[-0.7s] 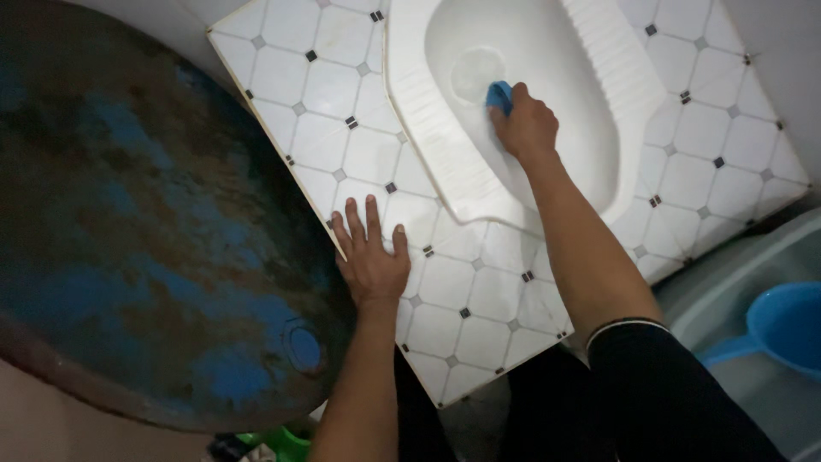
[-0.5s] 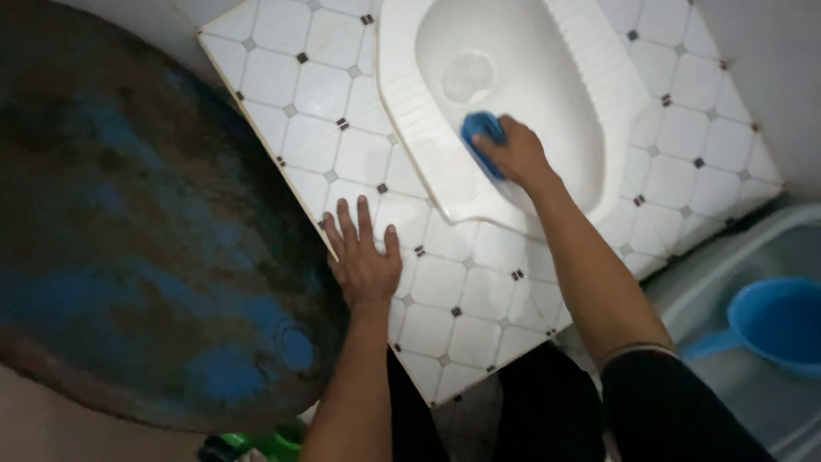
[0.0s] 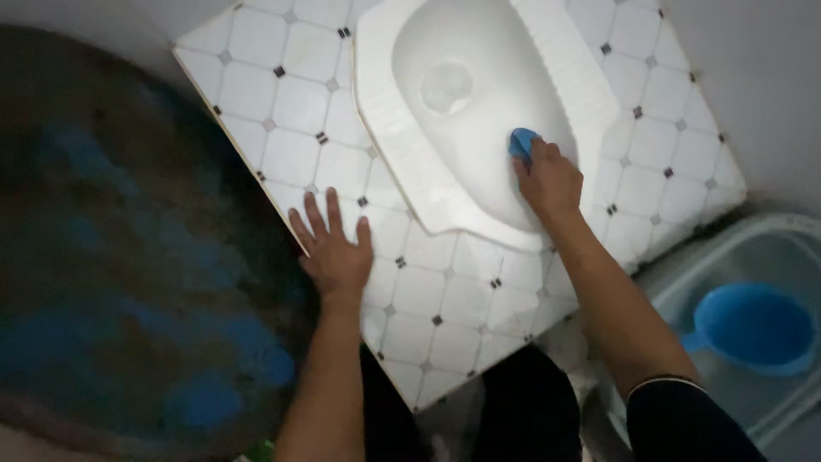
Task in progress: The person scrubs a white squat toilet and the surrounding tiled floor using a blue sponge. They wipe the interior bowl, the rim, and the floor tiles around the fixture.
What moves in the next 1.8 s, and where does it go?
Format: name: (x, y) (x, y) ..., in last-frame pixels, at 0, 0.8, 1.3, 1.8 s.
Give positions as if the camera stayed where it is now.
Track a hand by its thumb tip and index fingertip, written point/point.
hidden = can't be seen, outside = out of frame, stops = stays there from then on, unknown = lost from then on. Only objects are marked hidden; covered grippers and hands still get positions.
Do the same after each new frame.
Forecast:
blue scrub brush: (523, 149) (490, 207) (526, 142) (550, 182)
left hand: (364, 222)/(327, 189) (341, 197)/(310, 166) stops
right hand: (514, 159)/(534, 139) (487, 202)/(493, 208) (517, 152)/(536, 129) (541, 198)/(560, 174)

